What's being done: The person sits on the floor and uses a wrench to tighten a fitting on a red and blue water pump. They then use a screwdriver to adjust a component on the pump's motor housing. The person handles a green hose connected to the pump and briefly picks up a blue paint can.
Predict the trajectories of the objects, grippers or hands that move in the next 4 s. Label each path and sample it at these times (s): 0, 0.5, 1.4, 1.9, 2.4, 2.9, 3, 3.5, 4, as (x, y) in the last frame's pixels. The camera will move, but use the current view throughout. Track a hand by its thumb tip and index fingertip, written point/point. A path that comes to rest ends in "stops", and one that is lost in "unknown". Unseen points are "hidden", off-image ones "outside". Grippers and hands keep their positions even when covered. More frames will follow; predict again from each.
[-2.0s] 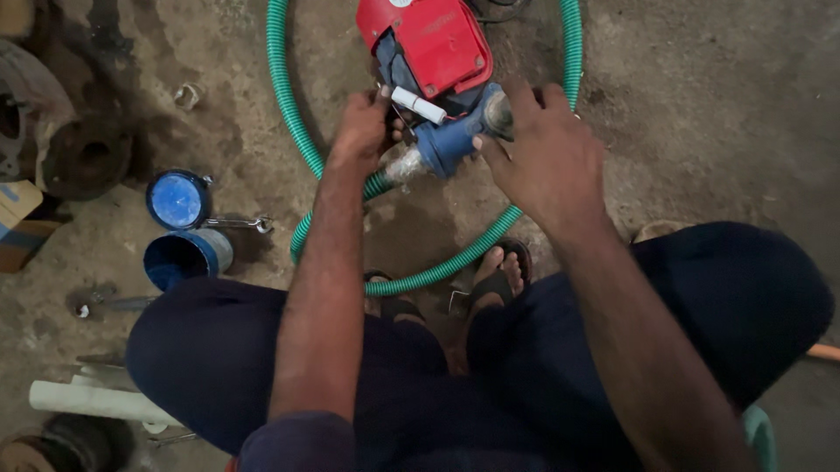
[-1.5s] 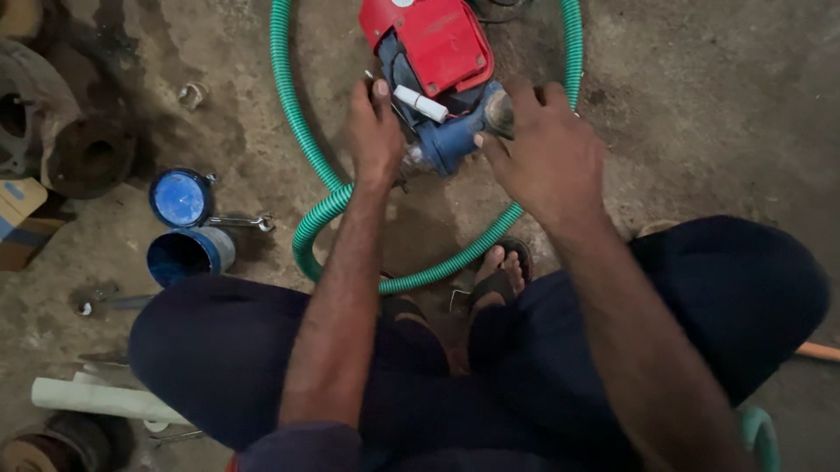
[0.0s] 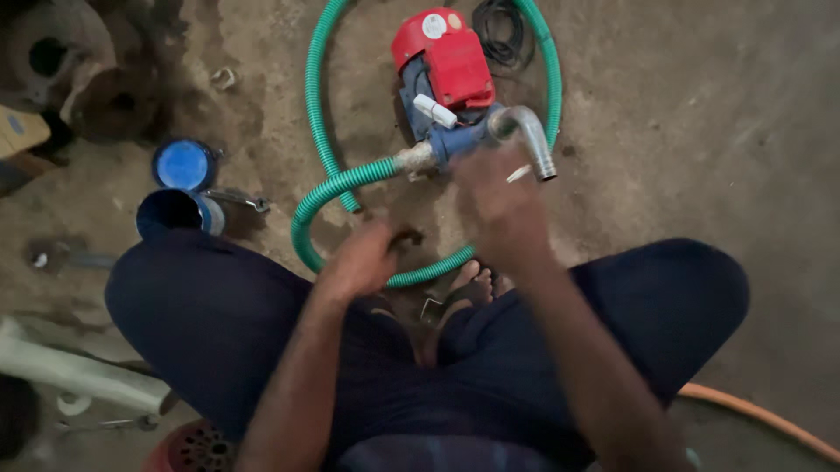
small steel wrench: (505, 184) (459, 210) (433, 184) (434, 184) (434, 184) (434, 184) (437, 187) (450, 187) (443, 189)
left hand: (403, 243)/(418, 225) (384, 197)/(355, 171) (382, 173)/(359, 161) (387, 171)/(378, 163) (384, 171)/(383, 168) (386, 170)/(376, 164) (386, 170)/(376, 164) (385, 171)/(374, 161) (386, 170)/(377, 155)
right hand: (459, 196)/(460, 160) (462, 226)/(468, 214) (443, 190)/(447, 188) (437, 190)/(446, 180) (444, 186)/(454, 192) (425, 187)/(427, 168) (429, 196)/(430, 195) (443, 193)/(457, 199) (429, 174)/(435, 177)

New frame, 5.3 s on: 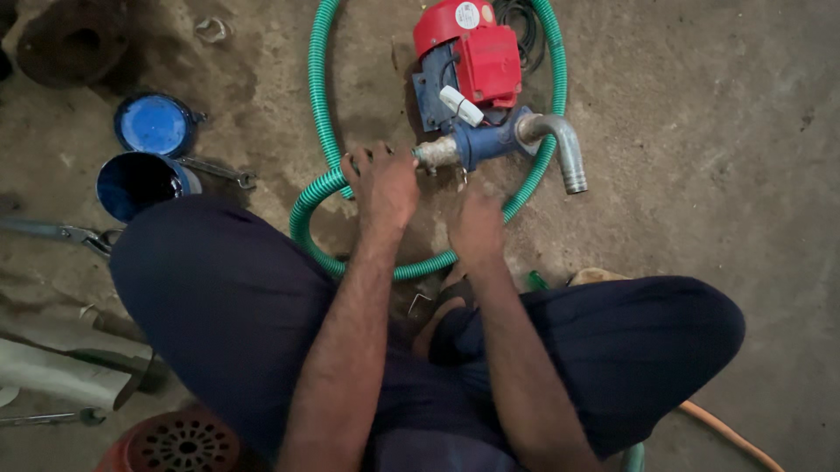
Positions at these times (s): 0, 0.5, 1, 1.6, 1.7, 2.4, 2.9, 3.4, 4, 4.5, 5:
small steel wrench: (466, 186) (463, 185) (455, 183) (458, 179) (459, 180) (465, 186) (458, 185) (462, 187) (444, 218) (449, 226) (459, 214)
right hand: (458, 198)/(468, 188) (456, 196)/(462, 187) (446, 172)/(446, 178) (441, 159)/(437, 167) (452, 155)/(440, 165) (460, 193)/(461, 191) (450, 178)/(452, 181) (454, 178)/(454, 189) (445, 223)/(437, 236) (458, 219)/(440, 237) (466, 211)/(452, 229)

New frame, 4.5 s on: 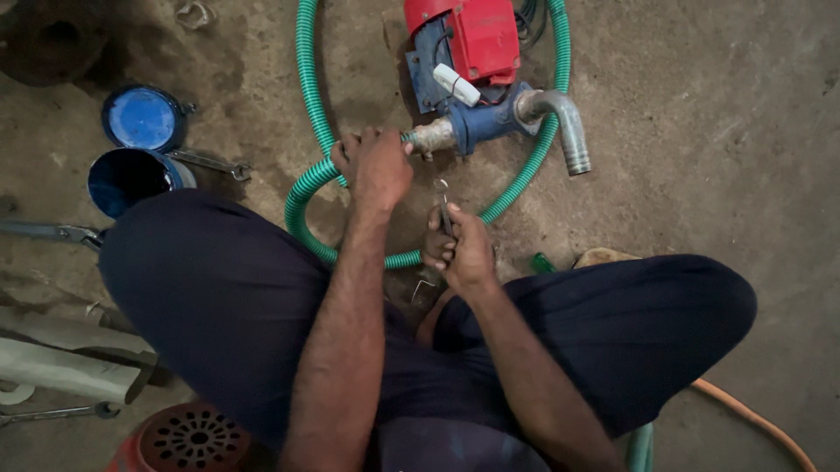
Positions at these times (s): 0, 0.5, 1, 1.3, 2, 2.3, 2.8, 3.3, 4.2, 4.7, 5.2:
small steel wrench: (446, 214) (457, 201) (462, 170) (458, 169) (455, 167) (455, 168) hidden hidden (463, 170) hidden hidden
left hand: (407, 149)/(395, 139) (407, 149)/(396, 139) (407, 150)/(396, 137) (407, 150)/(397, 139) (407, 151)/(394, 137) (408, 150)/(395, 131) (410, 146)/(400, 137) (389, 158)/(384, 154) (386, 147)/(371, 140) (378, 146)/(374, 146) (379, 147)/(370, 133)
right hand: (455, 206)/(437, 226) (464, 197)/(450, 216) (462, 175)/(461, 186) (455, 174)/(459, 176) (446, 163)/(447, 170) (441, 158)/(443, 146) (427, 154)/(431, 149) (382, 174)/(394, 164) (458, 172)/(464, 168) (454, 190)/(463, 171) (373, 150)/(383, 151)

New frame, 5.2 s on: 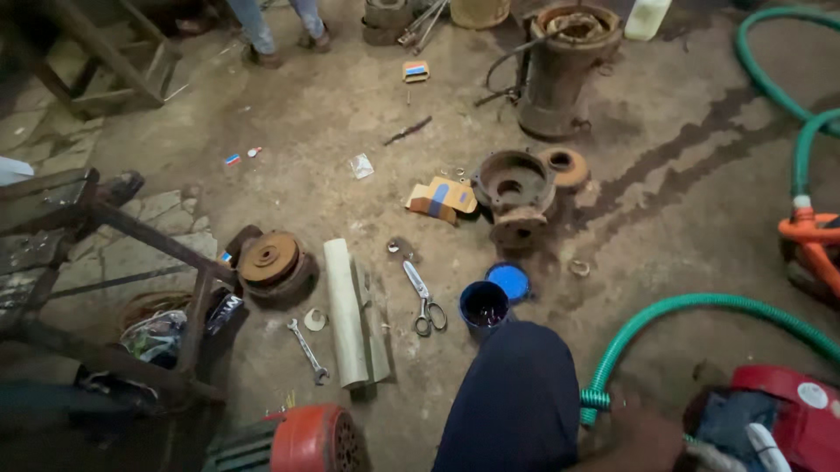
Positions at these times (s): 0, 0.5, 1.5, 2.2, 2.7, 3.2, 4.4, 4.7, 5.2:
small steel wrench: hidden hidden hidden (726, 406) (729, 414) (730, 425) (767, 397) (722, 417) (717, 431)
left hand: (678, 425)/(670, 411) (678, 448)/(669, 431) outside (735, 393)/(733, 413) (746, 386)/(744, 408) (753, 406)/(743, 413) (771, 374)/(759, 386) (732, 386)/(723, 407) (735, 419)/(730, 434)
right hand: (643, 422)/(647, 429) (655, 435)/(660, 439) (703, 447)/(708, 440) outside outside outside outside stops

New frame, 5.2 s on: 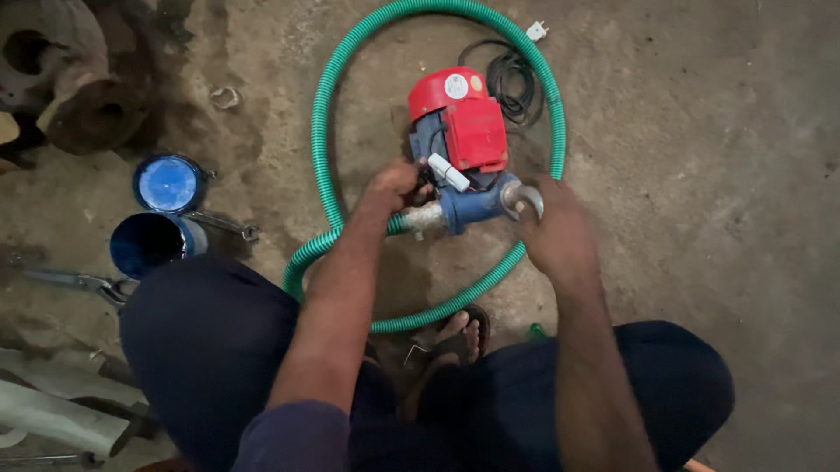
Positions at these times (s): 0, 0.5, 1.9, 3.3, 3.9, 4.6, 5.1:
small steel wrench: (423, 177) (427, 175) (384, 417) hidden hidden hidden hidden
worn tan pouch: hidden hidden hidden (644, 380) (644, 380) (658, 370) (662, 366)
left hand: (427, 155)/(431, 171) (430, 145)/(429, 161) (389, 417)/(399, 399) (382, 337)/(393, 347) (386, 336)/(398, 346) (384, 330)/(395, 339) (376, 327)/(386, 335)
right hand: (524, 209)/(529, 182) (523, 205)/(525, 177) (420, 404)/(412, 385) outside (597, 383)/(616, 392) (649, 391)/(657, 391) (560, 372)/(583, 354)

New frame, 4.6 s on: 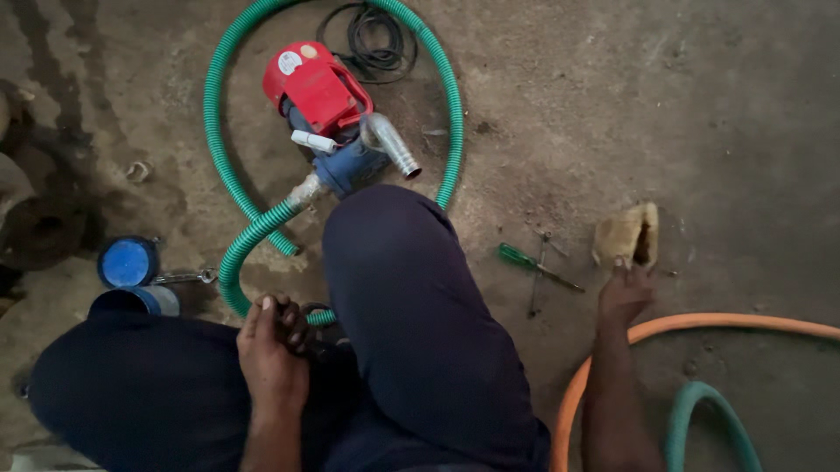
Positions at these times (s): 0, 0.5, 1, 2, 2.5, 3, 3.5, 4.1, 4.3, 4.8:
small steel wrench: hidden hidden hidden (303, 355) (344, 333) (296, 251) (167, 193) (166, 192) (163, 200) (156, 209)
red and blue water pump: (324, 111) (324, 111) (324, 111) (324, 111) (324, 111) (324, 111) (308, 182) (315, 205) (317, 218) (317, 228)
green ribbed hose: (241, 246) (241, 246) (241, 246) (241, 246) (241, 246) (233, 244) (136, 179) (136, 188) (135, 204) (124, 215)
green-handled screwdriver: (538, 266) (538, 266) (533, 265) (416, 259) (361, 267) (404, 122) (238, 267) (477, 32) (417, 69) (405, 85)
left hand: (266, 298)/(283, 303) (263, 300)/(277, 303) (256, 304)/(270, 306) (258, 319)/(286, 298) (268, 293)/(291, 289) (230, 213)/(241, 226) (178, 169)/(157, 171) (186, 166)/(176, 180) (185, 177)/(184, 193) (178, 190)/(170, 194)
right hand: (622, 261)/(632, 258) (532, 281)/(549, 254) (528, 276)/(542, 271) (414, 328)/(406, 290) (377, 303)/(367, 274) (376, 151)/(382, 167) (224, 288)/(231, 306) (442, 30)/outside (394, 57)/(414, 10) (389, 63)/(407, 27)

